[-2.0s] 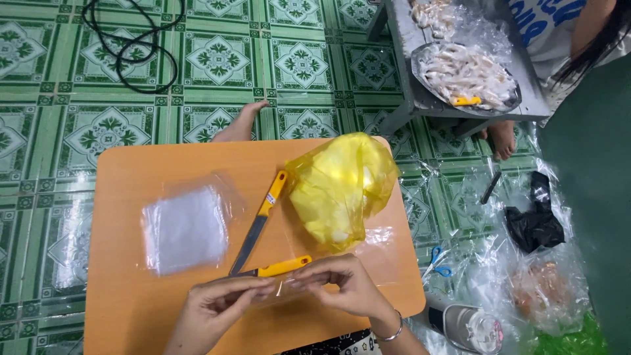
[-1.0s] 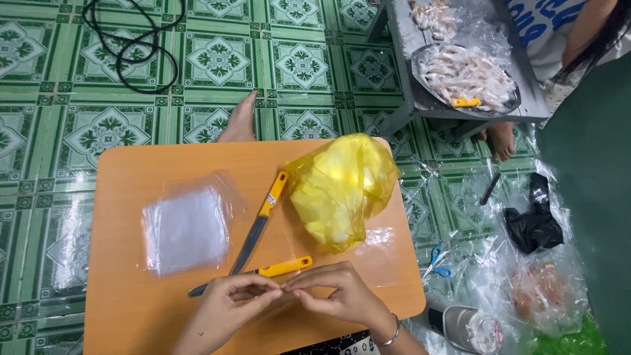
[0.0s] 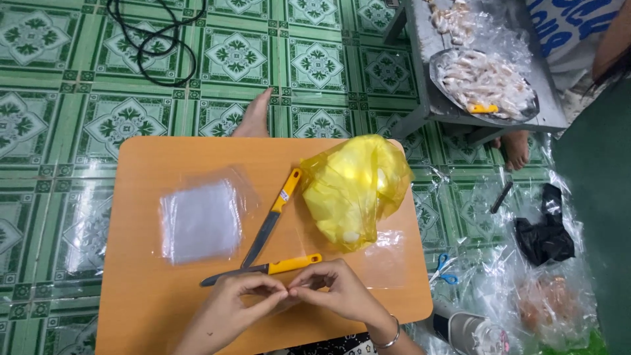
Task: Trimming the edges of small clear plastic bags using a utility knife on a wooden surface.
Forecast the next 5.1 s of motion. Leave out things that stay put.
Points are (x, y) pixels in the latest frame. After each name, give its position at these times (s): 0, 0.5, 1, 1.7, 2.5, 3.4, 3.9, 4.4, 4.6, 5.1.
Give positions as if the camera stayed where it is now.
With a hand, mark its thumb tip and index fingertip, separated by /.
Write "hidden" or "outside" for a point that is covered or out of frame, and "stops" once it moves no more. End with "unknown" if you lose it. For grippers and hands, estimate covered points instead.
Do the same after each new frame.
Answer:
yellow-handled knife without sticker: (264, 268) (264, 268) (264, 268) (264, 268) (264, 268) (264, 268) (264, 268) (257, 274) (262, 270) (300, 274)
small clear plastic bag: (288, 301) (284, 283) (291, 277) (294, 281) (292, 308) (264, 306) (259, 305) (249, 302) (245, 307) (240, 308)
left hand: (283, 300)/(284, 297) (261, 287)/(268, 283) (270, 282)/(273, 274) (282, 285)/(284, 283) (257, 326)/(255, 327) (230, 314)/(227, 313) (228, 304)/(239, 299) (220, 302)/(227, 297) (223, 306)/(227, 301) (236, 312)/(229, 290)
right hand: (295, 295)/(292, 291) (303, 276)/(301, 272) (301, 273)/(300, 268) (302, 279)/(299, 272) (330, 295)/(326, 292) (298, 290)/(297, 291) (280, 287)/(278, 288) (272, 282)/(266, 262) (278, 275)/(276, 266) (318, 279)/(311, 264)

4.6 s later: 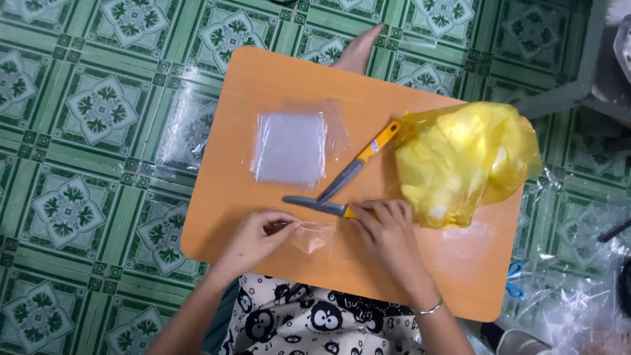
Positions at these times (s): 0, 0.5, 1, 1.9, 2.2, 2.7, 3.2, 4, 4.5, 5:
yellow-handled knife without sticker: (341, 210) (381, 228) (358, 240) (351, 219) (351, 218) (351, 218) (352, 218) (359, 218) stops
left hand: (295, 230)/(298, 227) (306, 239)/(305, 217) (290, 242)/(299, 213) (324, 253)/(314, 214) (324, 253)/(314, 216) (325, 254)/(318, 217) (326, 255)/(325, 220) stops
right hand: (352, 219)/(352, 210) (393, 237)/(391, 221) (372, 248)/(369, 232) (365, 232)/(360, 213) (366, 230)/(360, 212) (368, 231)/(359, 212) (367, 230)/(359, 212) (376, 231)/(367, 213) (383, 230)/(372, 213) (381, 229)/(372, 213)

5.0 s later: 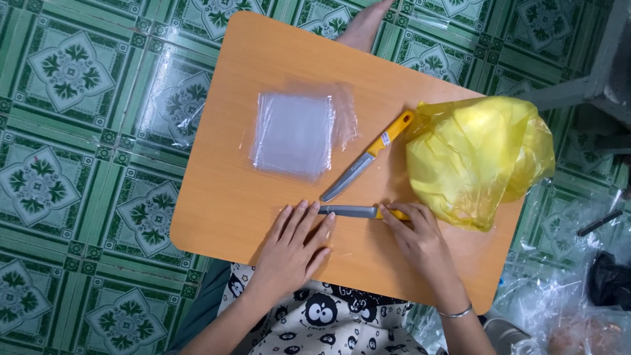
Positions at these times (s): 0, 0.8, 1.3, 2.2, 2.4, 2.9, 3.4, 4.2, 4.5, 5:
yellow-handled knife without sticker: (372, 212) (363, 210) (351, 209) (379, 202) (393, 218) (355, 233) (354, 233) (345, 215) stops
left hand: (330, 251)/(331, 213) (330, 249)/(329, 210) (329, 249)/(329, 210) (330, 250)/(328, 210) (332, 251)/(323, 209) (323, 262)/(324, 222) (306, 239)/(304, 207) (309, 240)/(309, 211) (319, 248)/(309, 212) (326, 257)/(310, 212)
right hand: (388, 225)/(380, 207) (379, 222)/(370, 204) (365, 220)/(358, 201) (394, 215)/(388, 199) (410, 229)/(404, 215) (369, 246)/(361, 229) (368, 246)/(362, 231) (359, 227)/(353, 213) stops

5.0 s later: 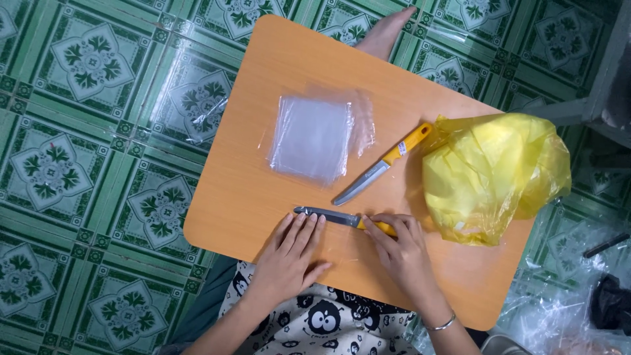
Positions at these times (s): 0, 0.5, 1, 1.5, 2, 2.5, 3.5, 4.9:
yellow-handled knife without sticker: (355, 221) (360, 221) (358, 221) (348, 216) (329, 200) (339, 198) stops
small clear plastic bag: (330, 235) (327, 235) (328, 235) (329, 234) (329, 234) (340, 241) (497, 261) (504, 245)
left hand: (333, 265)/(320, 220) (332, 264)/(321, 219) (332, 263)/(322, 219) (333, 262)/(323, 219) (333, 265)/(320, 219) (323, 269)/(315, 221) (278, 212)/(279, 187) (321, 241)/(333, 230)
right hand: (370, 236)/(363, 219) (376, 235)/(368, 219) (373, 234)/(367, 218) (363, 230)/(355, 212) (343, 216)/(341, 196) (332, 279)/(336, 248) (491, 281)/(496, 286) (437, 307)/(446, 238)

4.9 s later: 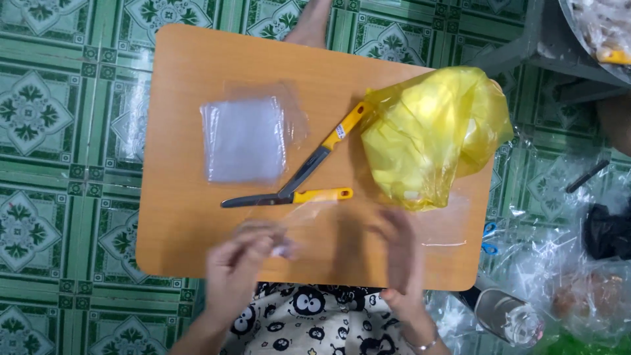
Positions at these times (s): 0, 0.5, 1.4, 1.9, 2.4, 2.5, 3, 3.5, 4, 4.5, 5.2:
small clear plastic bag: (294, 225) (320, 249) (343, 263) (348, 288) (328, 262) (328, 260) (339, 262) (340, 259) (340, 258) (313, 263) (316, 247)
left hand: (264, 245)/(274, 233) (268, 250)/(284, 226) (302, 262)/(315, 246) (307, 278)/(291, 262) (304, 268)/(294, 240) (303, 268)/(292, 238) (327, 266)/(324, 249) (328, 257)/(334, 249) (311, 254)/(316, 247) (287, 252)/(289, 251) (322, 263)/(316, 231)
right hand: (387, 289)/(397, 215) (343, 247)/(340, 231) (363, 264)/(365, 256) (389, 304)/(379, 289) (349, 273)/(346, 252) (348, 267)/(345, 253) (347, 262)/(343, 252) (354, 258)/(347, 247) (367, 262)/(361, 251) (343, 256)/(346, 254) (338, 239)/(346, 244)

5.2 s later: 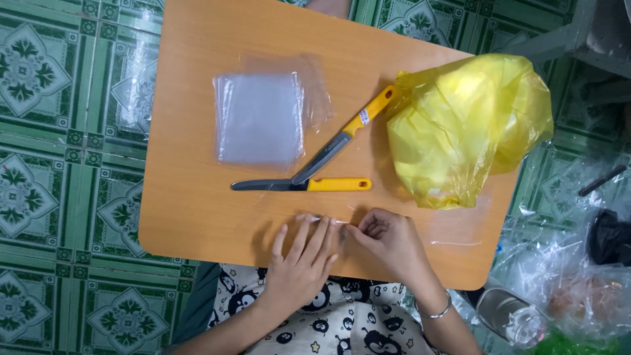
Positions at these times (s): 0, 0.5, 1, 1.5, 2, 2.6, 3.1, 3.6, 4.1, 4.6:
yellow-handled knife without sticker: (303, 184) (303, 184) (303, 184) (304, 189) (390, 265) (378, 240) (384, 240) (409, 240) (386, 255) (363, 235)
small clear plastic bag: (329, 240) (330, 236) (334, 240) (315, 232) (320, 240) (325, 240) stops
left hand: (335, 256)/(330, 223) (331, 257)/(328, 223) (326, 256)/(329, 222) (332, 256)/(330, 220) (335, 259)/(328, 218) (339, 260)/(346, 230) stops
right hand: (353, 232)/(361, 238) (340, 250)/(344, 224) (343, 260)/(355, 227) (330, 202)/(327, 180) (408, 280)/(406, 260) (396, 258)/(394, 237) (406, 260)/(398, 239) (429, 260)/(424, 242) (404, 274)/(401, 256) (381, 252)/(377, 232)

